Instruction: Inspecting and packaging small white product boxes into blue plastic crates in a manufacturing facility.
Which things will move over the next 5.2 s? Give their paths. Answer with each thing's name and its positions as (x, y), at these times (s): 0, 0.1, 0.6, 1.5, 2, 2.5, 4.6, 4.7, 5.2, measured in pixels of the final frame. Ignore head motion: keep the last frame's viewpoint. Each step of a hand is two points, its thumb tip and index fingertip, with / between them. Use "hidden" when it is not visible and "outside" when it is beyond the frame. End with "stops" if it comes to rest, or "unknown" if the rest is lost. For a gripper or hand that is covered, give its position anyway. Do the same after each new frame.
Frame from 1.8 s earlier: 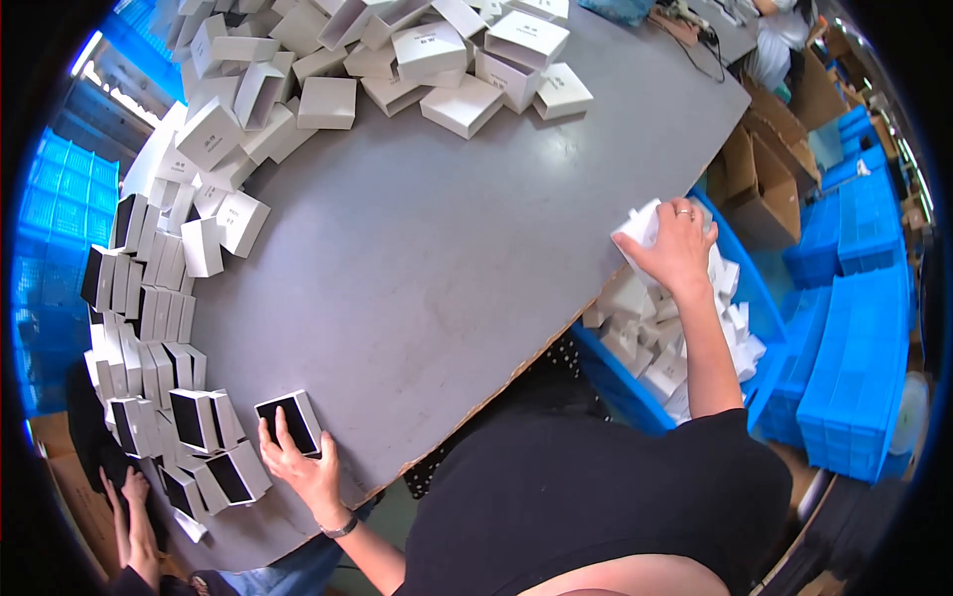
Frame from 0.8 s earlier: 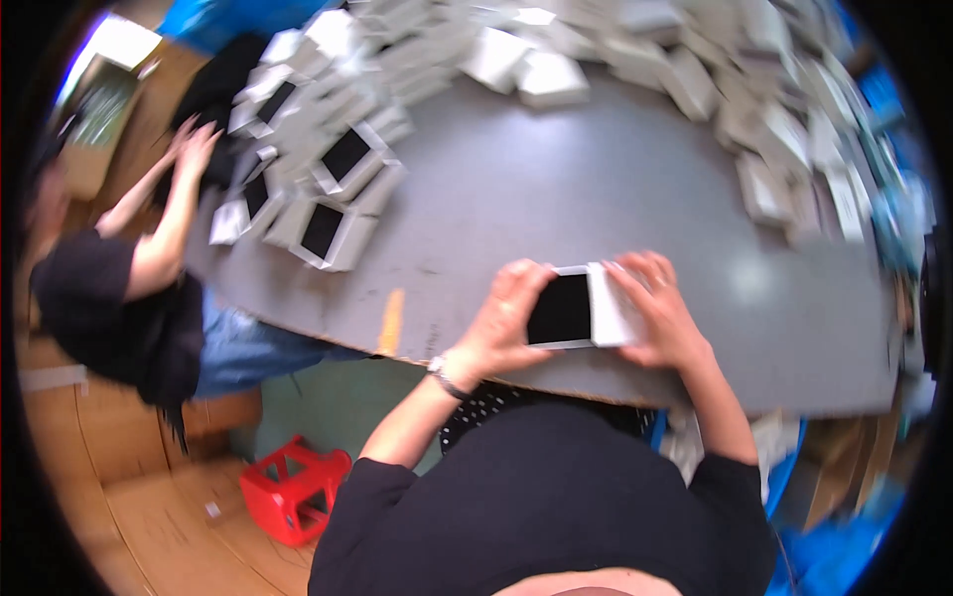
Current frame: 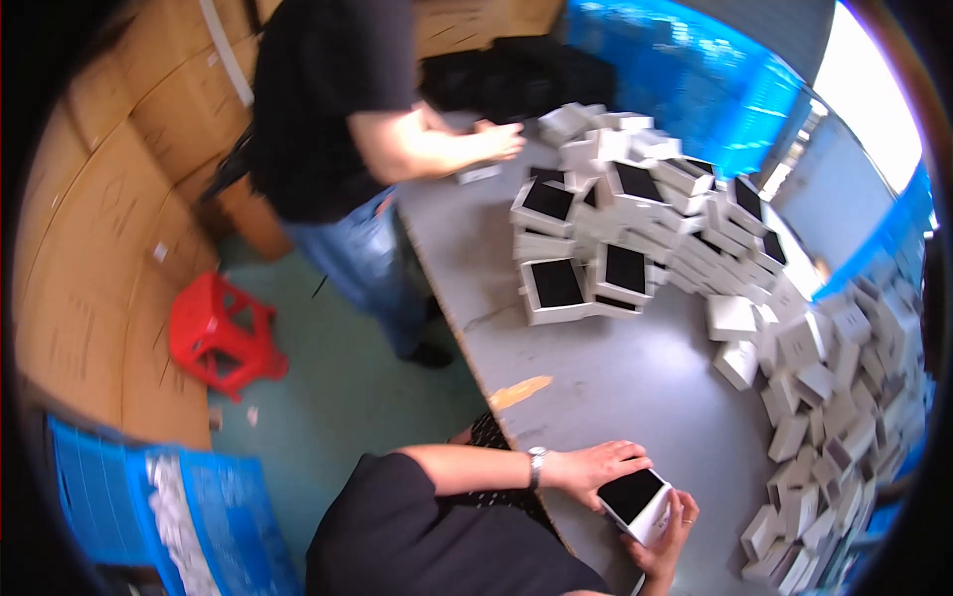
white tray with black insert: (630, 495) (636, 497) (621, 485) (602, 494) (602, 500) (600, 493) (616, 489) stops
left hand: (602, 508)/(653, 462) (606, 508)/(657, 463) (593, 509)/(650, 447) (544, 129)/(524, 109) (537, 149)/(515, 129) (544, 139)/(531, 124) (635, 463)/(639, 449) stops
right hand: (620, 540)/(671, 494) (627, 537)/(680, 493) (612, 517)/(656, 473) (674, 524)/(675, 510) (672, 527)/(670, 516) (671, 519)/(669, 509) (661, 488)/(665, 481) stops

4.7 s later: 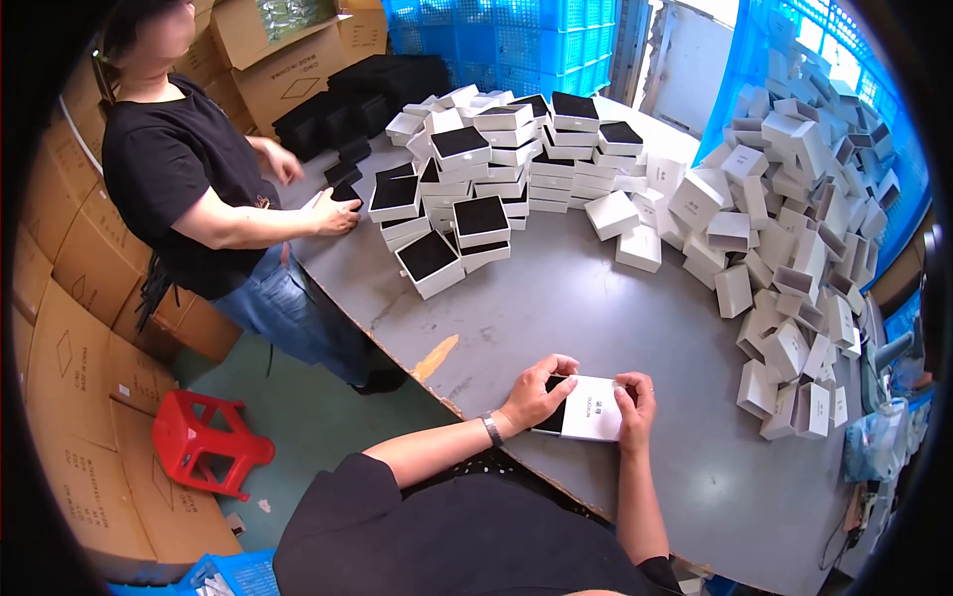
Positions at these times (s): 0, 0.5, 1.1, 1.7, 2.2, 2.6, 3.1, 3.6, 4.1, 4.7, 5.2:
white printed box sleeve: (594, 408) (592, 407) (592, 419) (593, 415) (593, 419) (579, 413) (584, 417) (589, 410) (577, 410) (593, 408) (680, 509)
white tray with black insert: (427, 259) (427, 259) (427, 259) (427, 259) (427, 259) (427, 259) (427, 259) (427, 259) (427, 259) (427, 259) (412, 275)
left hand: (573, 378)/(573, 365) (573, 378)/(571, 367) (569, 388)/(570, 379) (570, 383)/(570, 375) (584, 391)/(587, 367) (576, 377)/(583, 348) (586, 380)/(587, 352) (278, 301)/(262, 251) (447, 369)/(420, 333) (461, 271)/(444, 239) (415, 298)/(403, 258)
right hand: (616, 390)/(618, 382) (613, 390)/(617, 380) (610, 408)/(617, 392) (614, 406)/(618, 389) (601, 406)/(608, 388) (589, 400)/(595, 384) (596, 406)/(603, 390) (596, 400)/(607, 379) (580, 398)/(591, 378) (586, 404)/(606, 372) (650, 525)/(699, 500)

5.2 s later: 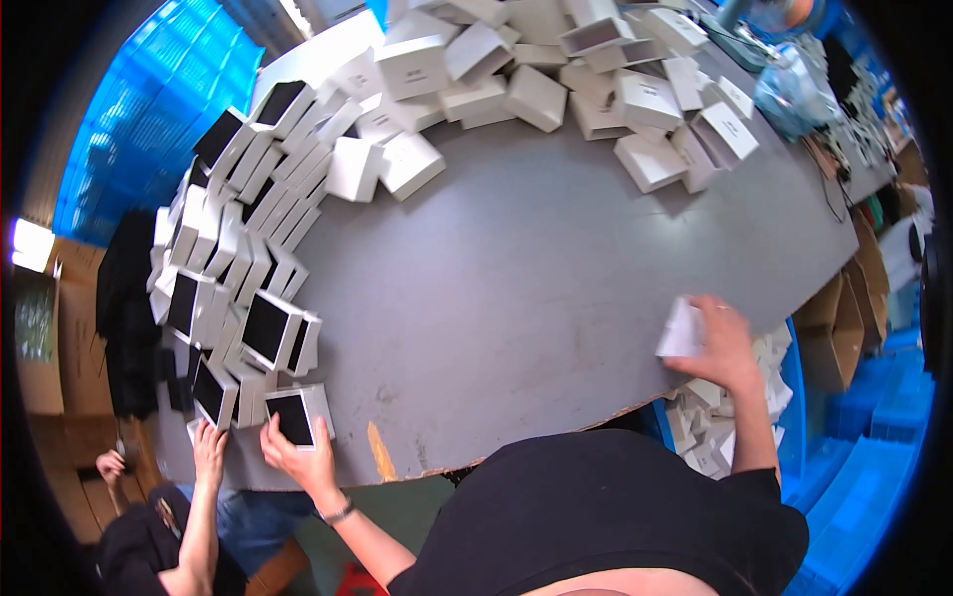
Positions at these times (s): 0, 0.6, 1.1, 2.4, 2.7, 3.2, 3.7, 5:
white tray with black insert: (293, 417) (394, 404) (468, 392) hidden (483, 373) (470, 372) (463, 373) hidden
white tray with black insert: (319, 413) (398, 391) (366, 394) stops
white printed box sleeve: (649, 161) (586, 211) (529, 243) (513, 287) (511, 288) (495, 293) (503, 343) (613, 342)
left hand: (317, 424)/(274, 416) (425, 420)/(369, 399) (492, 420)/(445, 382) unknown
right hand: (675, 369)/(694, 307) (581, 243)/(587, 186) (545, 259)/(517, 208) (530, 316)/(516, 259) (527, 318)/(514, 260) (534, 320)/(522, 279) (535, 362)/(511, 330) (629, 375)/(609, 329)

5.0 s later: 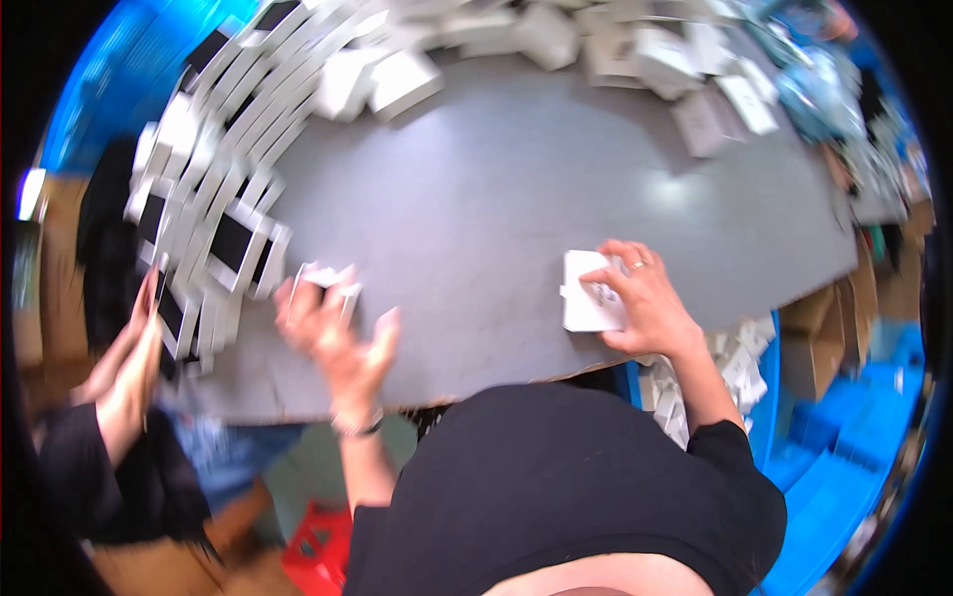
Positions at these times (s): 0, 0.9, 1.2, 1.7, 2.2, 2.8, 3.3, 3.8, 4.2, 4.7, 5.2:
white tray with black insert: (323, 295) (420, 263) (477, 269) (473, 307) hidden hidden hidden hidden hidden hidden hidden
white printed box sleeve: (706, 122) (614, 237) (549, 276) (525, 293) (540, 298) hidden hidden hidden hidden hidden hidden
white tray with black insert: (235, 243) (235, 243) (235, 243) (235, 243) (235, 243) (255, 259) (421, 258) (451, 270) (449, 301) (415, 306) (394, 302)
white printed box sleeve: (748, 104) (748, 104) (748, 104) (748, 104) (748, 104) (718, 122) (571, 278) (595, 264) (541, 323) (486, 265) (485, 312)
left hand: (384, 320)/(343, 276) (442, 301)/(402, 242) (472, 308)/(445, 244) (483, 341)/(448, 259) (414, 267)/(362, 223) (293, 280)/(266, 276) (442, 295)/(393, 245) (460, 308)/(408, 241) (461, 334)/(404, 275) (435, 338)/(373, 288) (416, 333)/(354, 281)
right hand: (607, 329)/(591, 276) (611, 254)/(617, 195) (552, 317)/(522, 242) (536, 316)/(493, 255) (565, 324)/(535, 255) (718, 148)/(720, 119) (562, 294)/(556, 212) (572, 312)/(592, 218) (572, 352)/(539, 270) (541, 265)/(506, 230) (521, 346)/(478, 314)

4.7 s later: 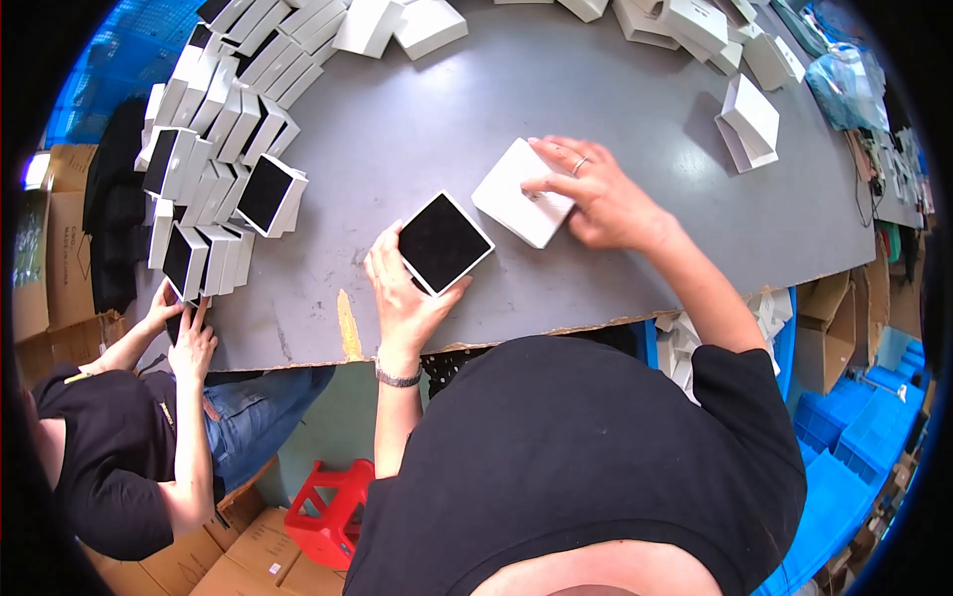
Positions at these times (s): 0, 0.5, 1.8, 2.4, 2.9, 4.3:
white tray with black insert: (442, 243) (418, 239) hidden hidden hidden hidden
white printed box sleeve: (526, 192) (521, 240) (597, 219) hidden hidden hidden
white tray with black insert: (268, 194) (268, 194) (268, 194) (439, 210) (458, 236) (484, 254)
white printed box sleeve: (752, 112) (752, 112) (752, 112) (695, 94) (620, 108) (535, 240)
white printed box sleeve: (742, 146) (742, 146) (742, 146) (687, 126) (616, 149) (631, 118)
left hand: (459, 279)/(400, 222) (441, 274)/(380, 215) (386, 208)/(338, 163) (453, 243)/(406, 186) (487, 285)/(430, 226) (491, 251)/(430, 170)
right hand: (573, 211)/(540, 173) (548, 291)/(508, 254) (583, 268)/(565, 216) (699, 123)/(705, 82) (630, 123)/(631, 95) (557, 267)/(511, 205)

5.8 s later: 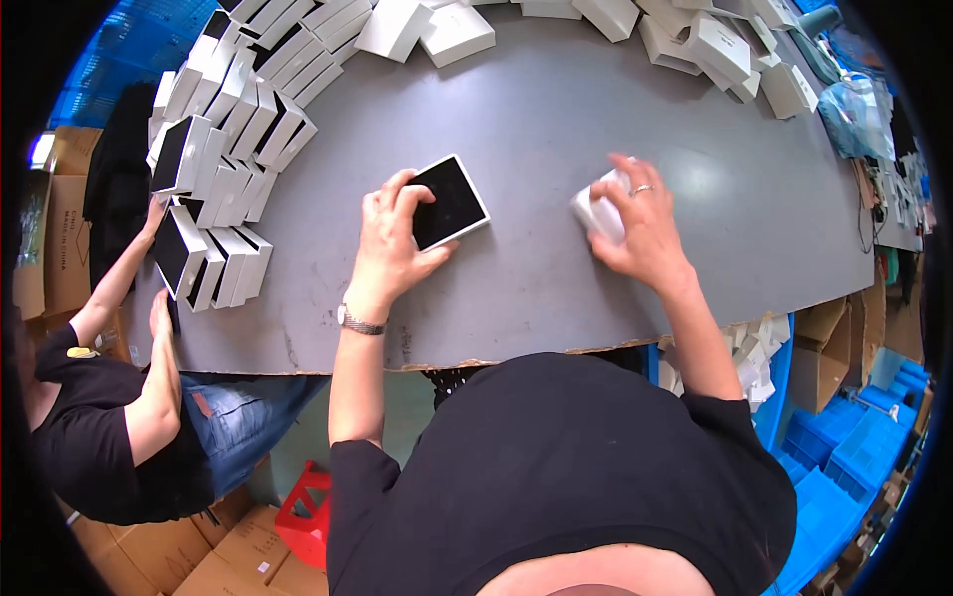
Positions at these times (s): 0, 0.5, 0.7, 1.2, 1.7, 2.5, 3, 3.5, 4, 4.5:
white tray with black insert: (444, 203) (516, 259) hidden hidden hidden hidden hidden hidden hidden hidden
white printed box sleeve: (605, 209) (573, 254) (510, 250) (739, 384) hidden hidden hidden hidden hidden hidden
blue plastic crate of white boxes: (724, 361) (724, 361) (724, 361) (724, 361) (723, 406) (715, 396) (715, 396) (715, 396) (716, 401) (696, 387)
left hand: (440, 245)/(422, 201) (512, 296)/(510, 226) (471, 261)/(434, 176) (539, 243)/(536, 188) (681, 302)/(727, 271) (712, 299)/(726, 247) (723, 364)/(745, 331) (721, 384)/(741, 371) (768, 331)/(794, 327) (771, 281)/(786, 260)
right hand: (596, 248)/(583, 207) (561, 287)/(533, 244) (474, 283)/(452, 237) (711, 371)/(738, 358) (643, 421)/(654, 421) (698, 375)/(714, 368) (706, 425)/(720, 415) (666, 404)/(684, 402) (656, 447)/(661, 448) (639, 439)/(635, 441)

